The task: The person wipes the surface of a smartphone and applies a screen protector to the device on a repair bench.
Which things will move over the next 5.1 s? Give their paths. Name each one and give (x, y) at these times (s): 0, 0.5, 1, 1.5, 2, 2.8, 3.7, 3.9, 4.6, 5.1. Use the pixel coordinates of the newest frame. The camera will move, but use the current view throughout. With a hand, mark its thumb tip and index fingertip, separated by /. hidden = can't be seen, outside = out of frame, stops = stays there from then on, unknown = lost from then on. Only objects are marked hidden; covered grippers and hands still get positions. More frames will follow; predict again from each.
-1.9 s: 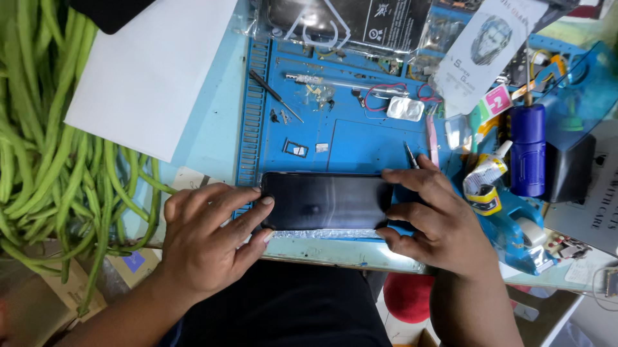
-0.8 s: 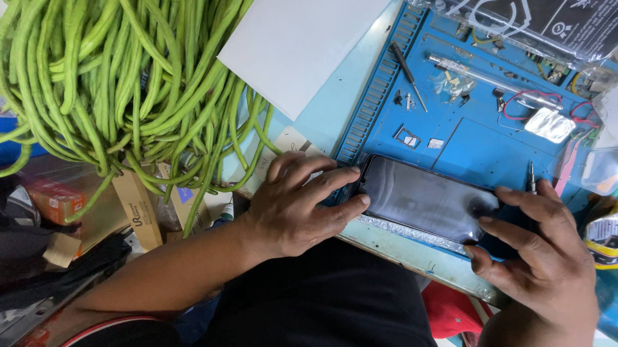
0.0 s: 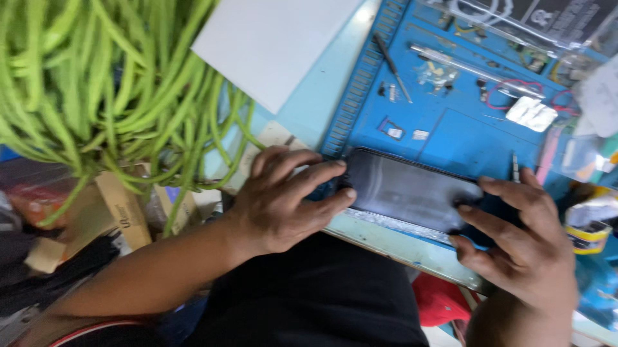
right hand: (451, 238)/(466, 208) (451, 242)/(465, 215) (451, 238)/(463, 210) (455, 242)/(468, 211) (453, 245)/(466, 213) (450, 243)/(464, 212) (447, 243)/(462, 215) (446, 242)/(462, 215) (446, 244)/(459, 212) (439, 242)/(454, 214)

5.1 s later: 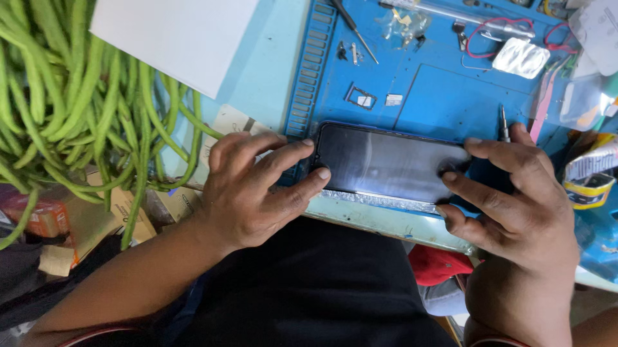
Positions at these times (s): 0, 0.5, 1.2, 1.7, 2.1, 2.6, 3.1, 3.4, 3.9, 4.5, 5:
clear glass screen protector: (390, 164) (388, 161) (398, 168) (401, 186) hidden hidden hidden hidden hidden hidden hidden
left hand: (314, 189)/(327, 174) (314, 189)/(326, 173) (320, 192)/(325, 166) (328, 224)/(340, 185) (362, 247)/(394, 201) (409, 263)/(461, 219) (338, 242)/(337, 168) (337, 200)/(350, 149) (352, 222)/(384, 200) (356, 224)/(394, 209) (342, 228)/(366, 215)
right hand: (438, 211)/(451, 179) (438, 209)/(450, 176) (449, 219)/(478, 176) (455, 230)/(504, 182) (450, 243)/(510, 198) (449, 257)/(516, 212) (449, 264)/(500, 234) (477, 227)/(498, 197) (437, 257)/(472, 233) (428, 246)/(492, 201) (422, 248)/(485, 202)

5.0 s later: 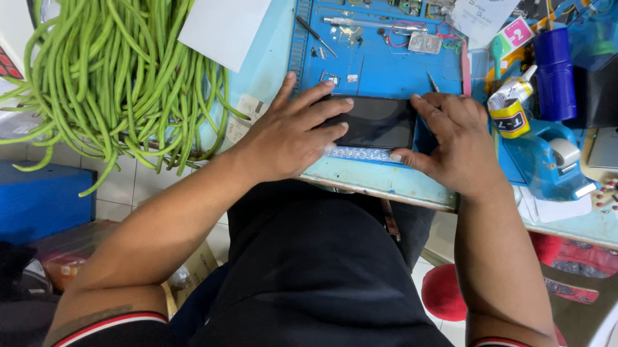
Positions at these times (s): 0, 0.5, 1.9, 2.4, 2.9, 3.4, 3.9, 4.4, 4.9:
left hand: (328, 149)/(341, 128) (330, 124)/(348, 113) (343, 141)/(328, 72) (343, 142)/(327, 71) (343, 143)/(326, 73) (343, 144)/(325, 75) (339, 144)/(332, 76) (339, 151)/(339, 86) (338, 152)/(337, 88)
right hand: (393, 157)/(416, 99) (410, 142)/(428, 93) (381, 120)/(395, 112) (379, 121)/(390, 111) (378, 120)/(391, 110) (375, 121)/(390, 110) (421, 119)/(434, 95) (400, 128)/(429, 70) (391, 164)/(391, 147)

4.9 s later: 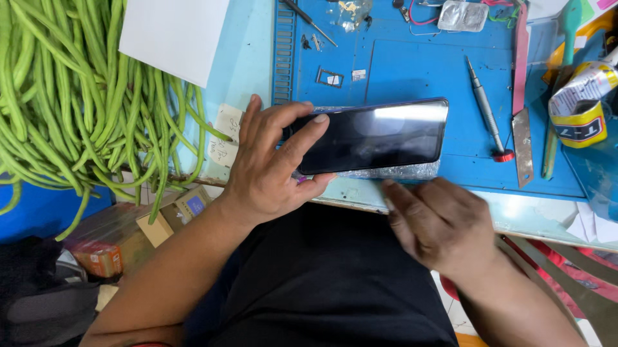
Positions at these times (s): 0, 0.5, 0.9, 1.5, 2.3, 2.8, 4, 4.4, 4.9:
left hand: (332, 177)/(323, 118) (337, 188)/(323, 125) (335, 190)/(321, 126) (334, 191)/(321, 129) (333, 190)/(317, 129) (332, 189)/(316, 129) (335, 177)/(321, 132) (341, 158)/(327, 133) (344, 147)/(328, 134)
right hand: (394, 201)/(395, 183) (374, 168)/(384, 198) (368, 163)/(377, 202) (365, 164)/(375, 201) (363, 164)/(373, 197) (363, 163)/(372, 195) (380, 164)/(408, 111) (372, 158)/(399, 104) (373, 140)/(397, 106)

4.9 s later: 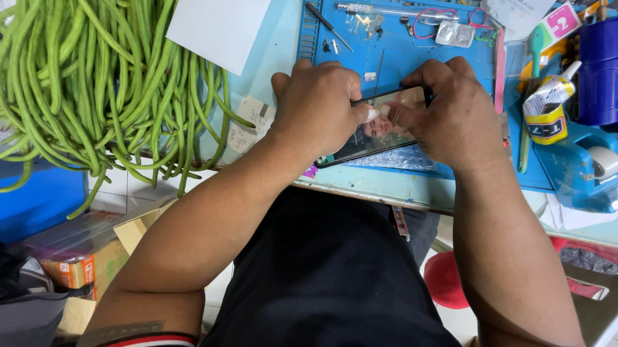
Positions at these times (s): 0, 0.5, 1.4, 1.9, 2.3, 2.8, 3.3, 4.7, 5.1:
black smartphone with blue frame: (372, 127) (373, 127) (383, 133) (385, 135) (388, 135) (379, 143) (382, 135) (374, 132) (376, 131)
left hand: (369, 116)/(355, 105) (341, 173)/(328, 95) (380, 139)/(366, 109) (381, 139)/(366, 120) (381, 137)/(368, 116) (353, 155)/(360, 133) (355, 143)/(370, 104) (365, 145)/(366, 109) (364, 127)/(361, 110)
right hand: (390, 113)/(412, 83) (404, 155)/(410, 77) (406, 135)/(403, 111) (400, 132)/(407, 126) (401, 131)/(411, 121) (398, 149)/(413, 132) (397, 137)/(410, 115) (388, 103)/(404, 105) (396, 120)/(402, 108)

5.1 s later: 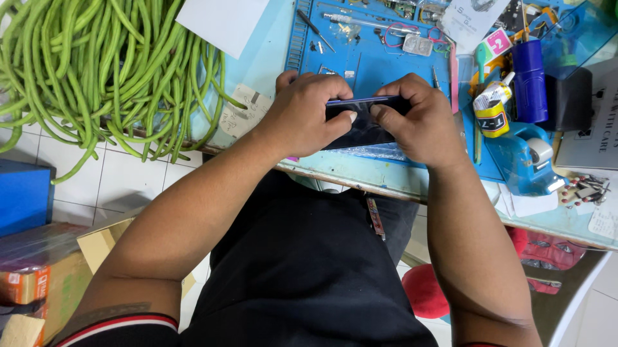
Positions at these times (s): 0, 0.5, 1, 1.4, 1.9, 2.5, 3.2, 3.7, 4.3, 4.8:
black smartphone with blue frame: (359, 122) (359, 123) (360, 122) (359, 123) (358, 122) (356, 122) (358, 123) (374, 67) (372, 84) (373, 83)
left hand: (349, 118)/(346, 104) (348, 116)/(348, 103) (350, 116)/(349, 105) (349, 116)/(348, 104) (350, 116)/(348, 107) (351, 117)/(349, 106) (351, 114)/(350, 100) (366, 70)/(370, 36) (361, 92)/(361, 66) (361, 94)/(362, 65)
right hand: (376, 113)/(381, 103) (372, 108)/(378, 101) (374, 109)/(380, 100) (372, 112)/(377, 100) (369, 113)/(376, 102) (367, 110)/(377, 102) (369, 112)/(378, 102) (404, 90)/(407, 80) (398, 100)/(394, 93) (402, 104)/(395, 95)

